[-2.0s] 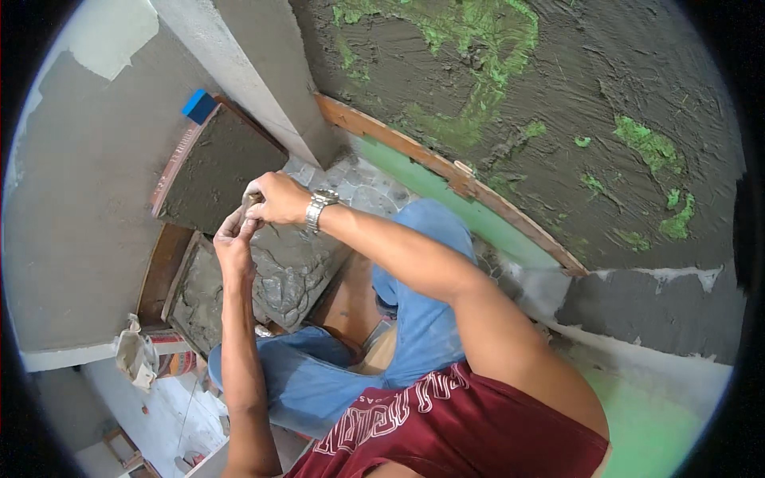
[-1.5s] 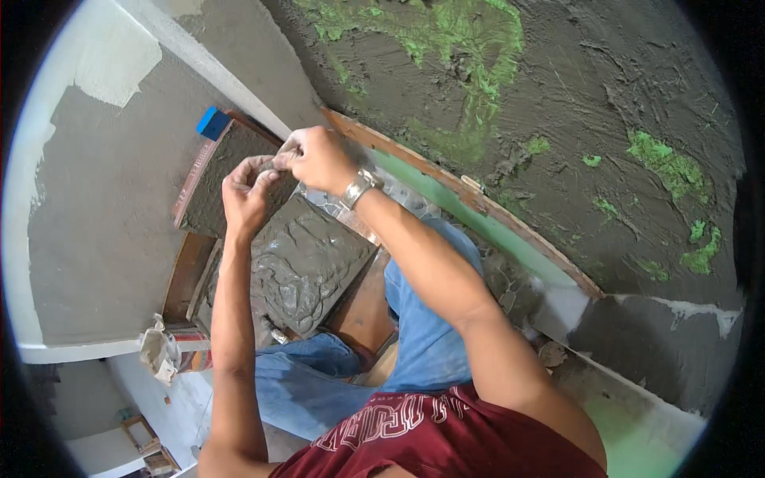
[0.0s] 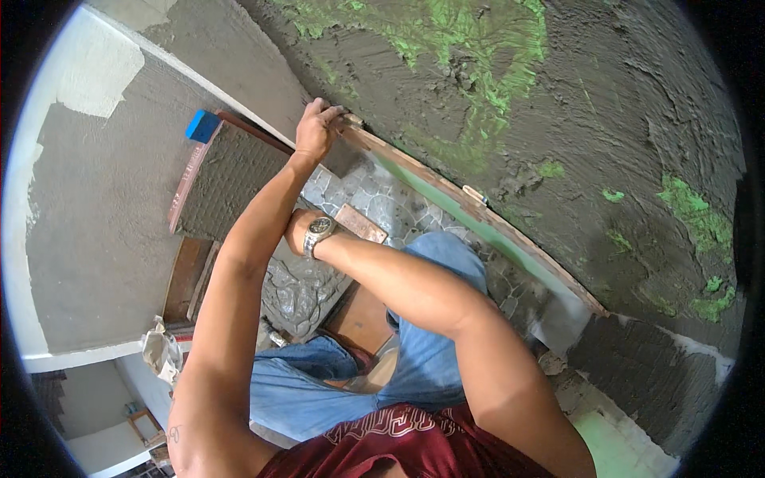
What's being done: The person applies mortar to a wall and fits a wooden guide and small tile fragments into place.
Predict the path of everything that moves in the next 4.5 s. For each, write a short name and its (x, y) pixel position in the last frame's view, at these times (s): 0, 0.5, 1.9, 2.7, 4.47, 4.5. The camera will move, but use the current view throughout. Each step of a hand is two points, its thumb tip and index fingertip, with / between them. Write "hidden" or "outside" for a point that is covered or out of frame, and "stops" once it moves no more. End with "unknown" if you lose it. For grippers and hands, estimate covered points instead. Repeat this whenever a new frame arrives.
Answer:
small folded cardboard shim: (351, 119) (349, 119) (347, 123) (352, 122) (445, 190) (445, 190)
left hand: (337, 122)/(342, 111) (336, 129)/(345, 118) (339, 150)/(344, 123) (339, 115)/(347, 126) (457, 342)/(478, 324) (458, 352)/(480, 336)
right hand: (296, 237)/(294, 231) (289, 242)/(283, 236) (287, 260)/(280, 255) (292, 307)/(286, 301) (493, 389)/(500, 378) (489, 385)/(497, 374)

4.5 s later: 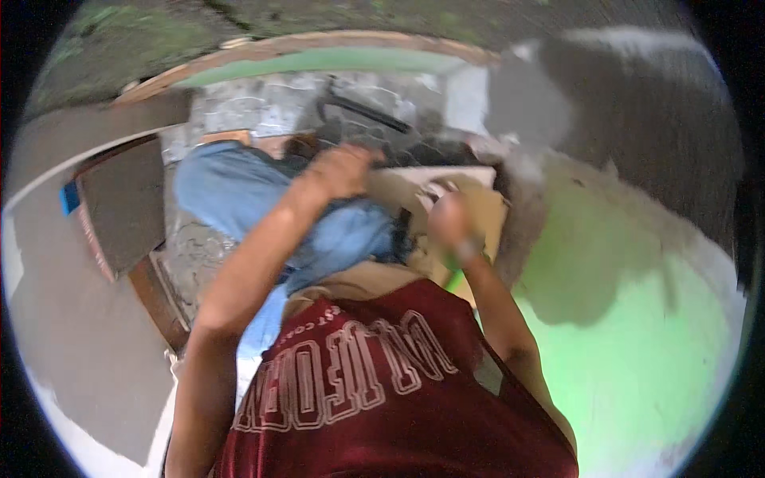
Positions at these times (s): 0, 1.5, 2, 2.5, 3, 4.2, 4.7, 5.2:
claw hammer with black handle: (356, 109) (356, 85) (345, 101) (388, 121) (446, 240) (433, 239) stops
tape measure: (433, 194) hidden hidden (455, 229) stops
large brown cardboard sheet: (480, 221) (480, 221) (480, 221) (480, 221) (480, 221) (471, 257) (473, 261) (485, 261)
small metal nails: hidden (317, 74) (267, 98) (285, 98) (302, 84) (298, 84) (290, 84) (290, 95)
left hand: (361, 184)/(374, 155) (327, 71)/(327, 66) (254, 92)/(265, 93) (275, 82)/(278, 84) (301, 70)/(303, 74) (298, 90)/(302, 78) (290, 87)/(294, 77) (295, 99)/(296, 89)
right hand: (425, 201)/(427, 185) (362, 83)/(365, 82) (368, 109)/(369, 98) (397, 138)/(404, 130) (438, 275)/(453, 266) (471, 230)/(487, 225) (480, 237)/(489, 233) (492, 250)/(502, 245)

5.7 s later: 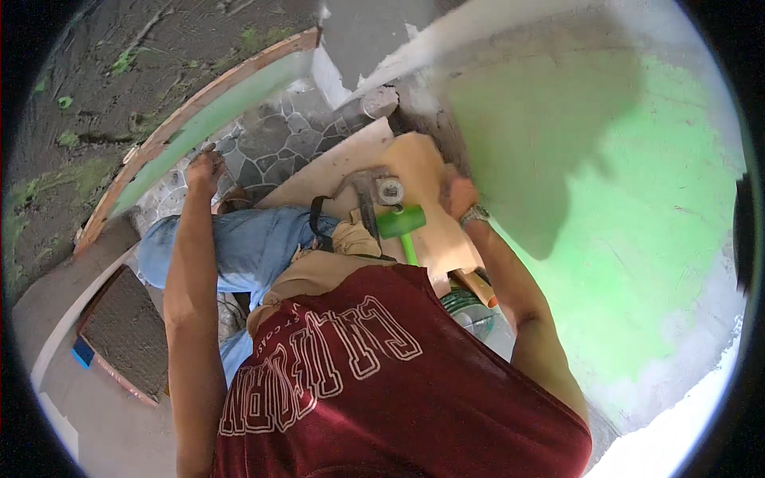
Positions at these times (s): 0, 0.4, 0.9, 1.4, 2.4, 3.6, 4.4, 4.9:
large brown cardboard sheet: (430, 201) (433, 160) (253, 215) (192, 308) (159, 345) (225, 297) (206, 325) (194, 392)
left hand: (214, 152)/(215, 143) (235, 138)/(240, 134) (141, 196)/(135, 184) (178, 229)/(183, 225) (175, 430)/(173, 438) (237, 344)/(241, 345) (173, 332)/(172, 331) (180, 338)/(187, 334)
right hand: (439, 191)/(444, 177) (458, 156)/(454, 133) (349, 130)/(334, 101) (208, 203)/(180, 177) (139, 362)/(125, 348) (235, 337)/(237, 328) (191, 297)/(186, 290) (211, 279)/(195, 263)

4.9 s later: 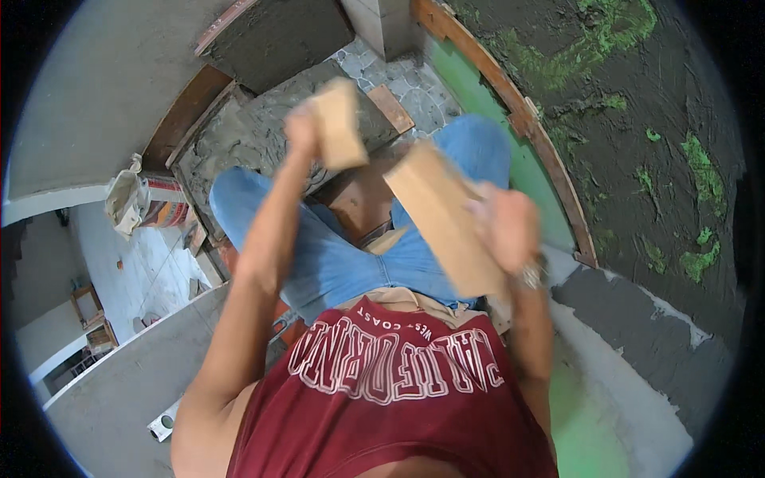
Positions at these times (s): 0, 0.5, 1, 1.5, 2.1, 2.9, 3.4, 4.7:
large brown cardboard sheet: (452, 221) (503, 376) (447, 369) (485, 372) stops
small torn cardboard piece: (338, 124) (297, 122) (296, 130) (355, 138) (432, 190) (439, 178) (458, 212) (511, 215)
left hand: (309, 109)/(309, 117) (294, 115)/(299, 122) (294, 120)/(298, 128) (341, 137)/(350, 132) (407, 166)/(417, 156) (431, 177)/(419, 128) (456, 211)/(463, 188) (502, 212)/(509, 203)
right hand: (469, 210)/(481, 192) (506, 391)/(516, 386) (446, 381)/(450, 379) (480, 327)/(487, 328) (457, 176)/(454, 158) (471, 181)/(469, 158) (495, 212)/(486, 199) (531, 229)/(539, 221)

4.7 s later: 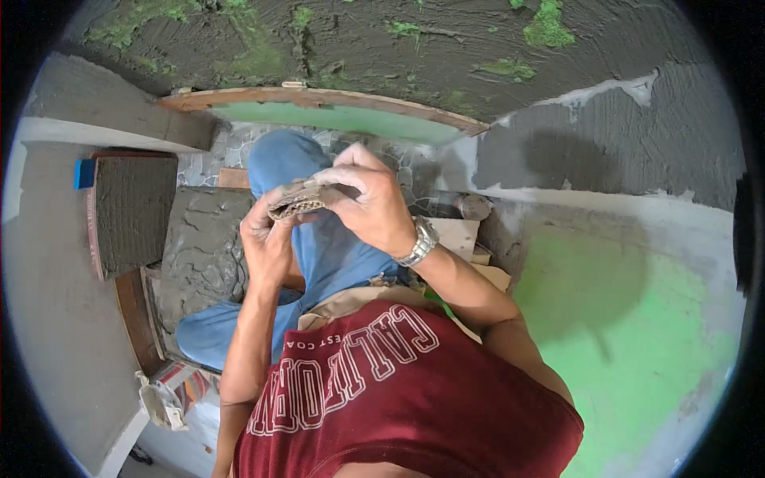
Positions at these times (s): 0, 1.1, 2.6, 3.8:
small torn cardboard piece: (301, 200) (361, 185) (383, 174) (405, 185)
left hand: (296, 204)/(299, 188) (353, 209)/(353, 193) (372, 182)/(371, 175) (405, 188)/(405, 182)
right hand: (324, 191)/(323, 179) (373, 201)/(375, 180) (378, 182)/(378, 174) (418, 178)/(419, 178)

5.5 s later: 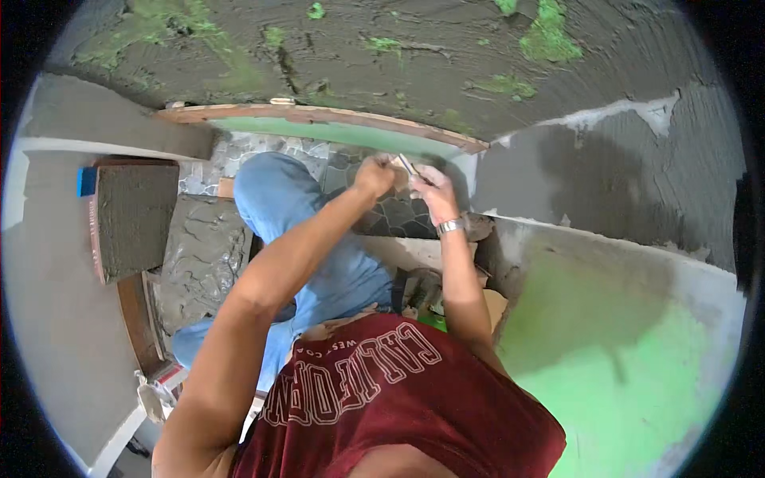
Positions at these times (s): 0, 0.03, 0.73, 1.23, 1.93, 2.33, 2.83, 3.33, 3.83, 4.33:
small torn cardboard piece: (403, 168) (404, 167) (418, 144) (417, 143) (414, 142) (413, 142) hidden hidden hidden hidden
left hand: (400, 173)/(403, 166) (399, 172)/(404, 166) (374, 116)/(379, 123) (371, 114)/(377, 117) (370, 114)/(375, 119) (375, 115)/(381, 118) stops
right hand: (416, 174)/(414, 168) (413, 177)/(411, 170) (424, 146)/(430, 144) (425, 144)/(429, 144) (432, 145)/(438, 142) (430, 143)/(439, 143) (426, 141)/(433, 140) (425, 139)/(424, 134) (420, 139)/(418, 134) (425, 134)/(427, 128)

